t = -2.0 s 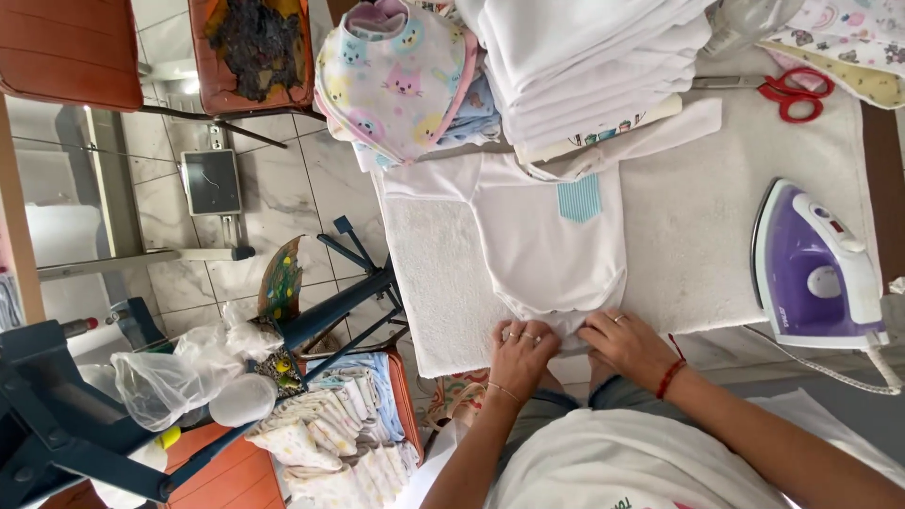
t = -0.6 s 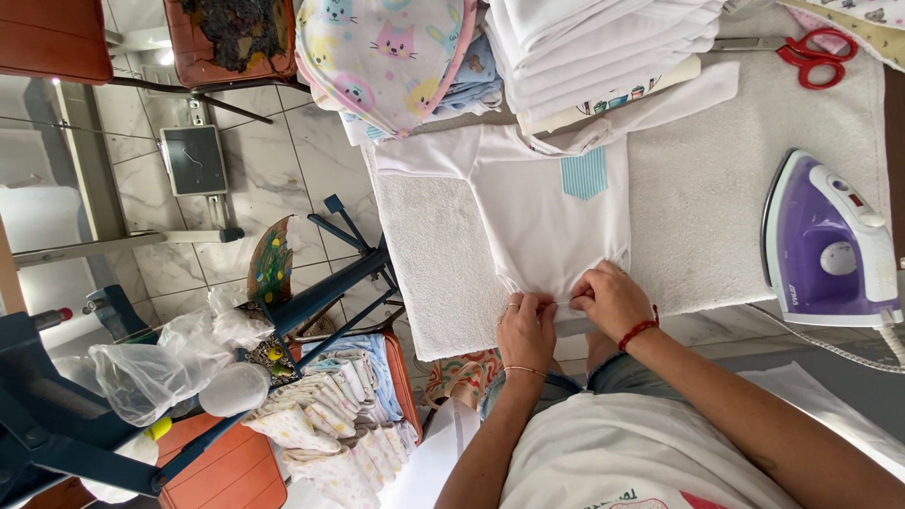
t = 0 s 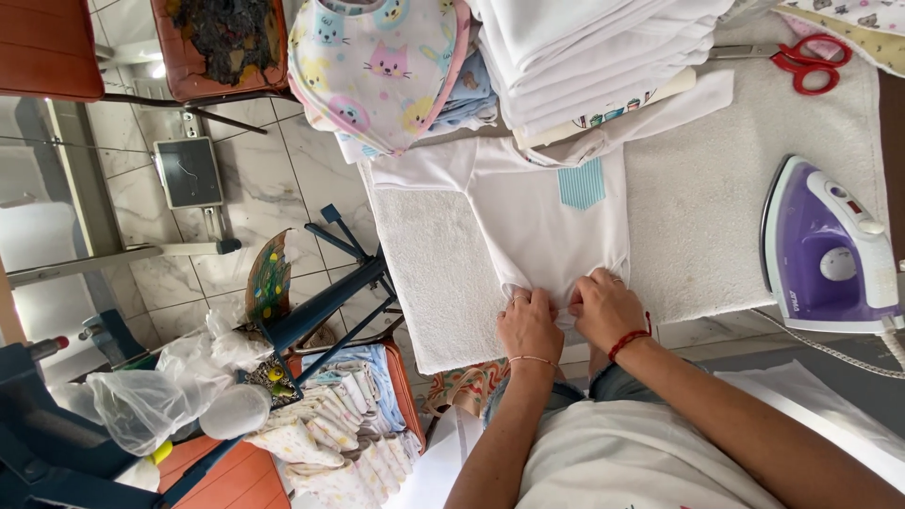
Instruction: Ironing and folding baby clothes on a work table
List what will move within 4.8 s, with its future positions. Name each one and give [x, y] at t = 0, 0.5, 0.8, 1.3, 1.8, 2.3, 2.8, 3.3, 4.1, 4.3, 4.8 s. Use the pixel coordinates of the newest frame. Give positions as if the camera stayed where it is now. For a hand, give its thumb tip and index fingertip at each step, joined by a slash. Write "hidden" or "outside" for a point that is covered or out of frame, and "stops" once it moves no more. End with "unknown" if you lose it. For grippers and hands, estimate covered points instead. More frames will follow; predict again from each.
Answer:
white baby onesie with teal pocket: [549, 226] [553, 223] [553, 226] [546, 248] [606, 293] [617, 299] [566, 282] [537, 283] [538, 256] [541, 252] [574, 272]
purple and white iron: [830, 253] [830, 253] [830, 253] [830, 253] [830, 253] [830, 253] [830, 253] [618, 273] [559, 295] [558, 297] [800, 257]
left hand: [553, 311]/[544, 308] [545, 303]/[550, 301] [546, 303]/[553, 302] [515, 283]/[498, 283] [482, 362]/[480, 370] [506, 379]/[515, 385] [544, 366]/[555, 358] [461, 276]/[441, 287] [444, 292]/[440, 300] [447, 292]/[443, 300] [542, 287]/[542, 275]
right hand: [576, 314]/[580, 303] [582, 311]/[583, 298] [580, 309]/[582, 298] [483, 170]/[474, 155] [717, 272]/[710, 242] [845, 357]/[824, 360] [854, 266]/outside [608, 292]/[597, 249] [540, 327]/[518, 294] [543, 329]/[525, 296] [798, 237]/[829, 210]

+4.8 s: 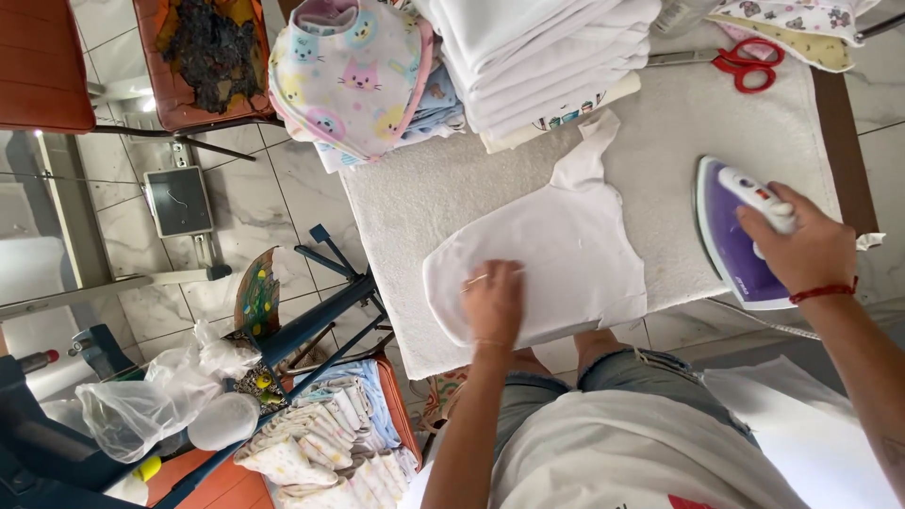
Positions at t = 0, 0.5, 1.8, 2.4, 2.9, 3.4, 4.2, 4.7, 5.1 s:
white baby onesie with teal pocket: [544, 262] [548, 259] [535, 246] [538, 253] [533, 251] [547, 250] [525, 270] [540, 271] [537, 276]
purple and white iron: [745, 233] [781, 222] stops
left hand: [516, 278]/[515, 267] [493, 287]/[491, 289] [544, 266]/[534, 274] [531, 298]/[511, 301] [589, 312]/[587, 271] [481, 256]/[459, 231] [595, 303]/[565, 252] [521, 279]/[512, 252] [520, 261]/[508, 269]
right hand: [741, 215]/[767, 190] [665, 302]/[674, 308] [607, 267]/[605, 260] [631, 277]/[622, 271] [621, 291]/[595, 274] [587, 194]/[610, 166] [599, 260]/[593, 257] [593, 254]/[597, 248] [582, 255]/[584, 244]

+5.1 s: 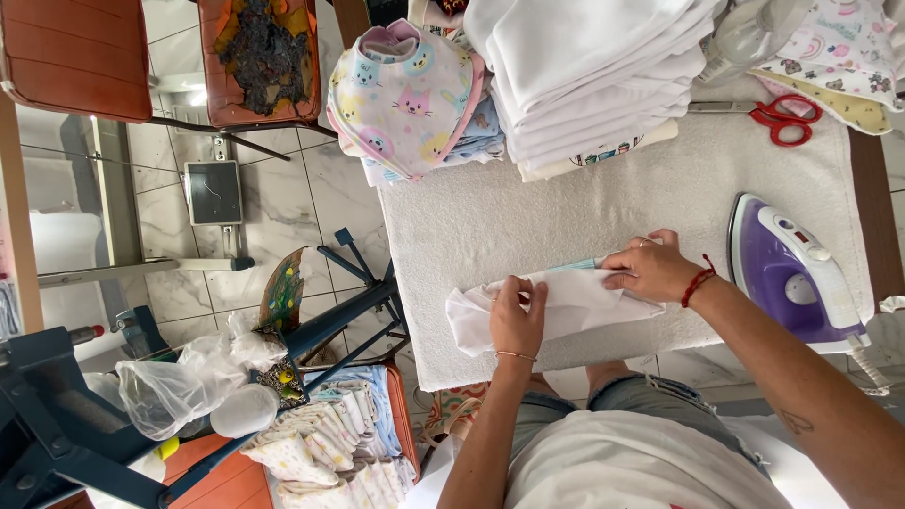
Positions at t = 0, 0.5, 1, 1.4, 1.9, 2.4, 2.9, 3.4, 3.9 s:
white baby onesie with teal pocket: [559, 303] [557, 301] [547, 300] [613, 297] [602, 289] [605, 289] [574, 267] [520, 257] outside
left hand: [543, 287]/[531, 293] [526, 305]/[510, 289] [484, 302]/[463, 305] [593, 291]/[596, 285] [616, 306]/[602, 262] [591, 316]/[559, 304] [566, 334]/[541, 304] [471, 277]/[474, 243] [530, 28]/[510, 34]
right hand: [604, 286]/[606, 276] [598, 267]/[603, 253] [576, 307]/[552, 288] [637, 277]/[620, 264] [622, 276]/[617, 247] [638, 305]/[642, 273] [593, 289]/[582, 278] [567, 273]/[563, 268] outside

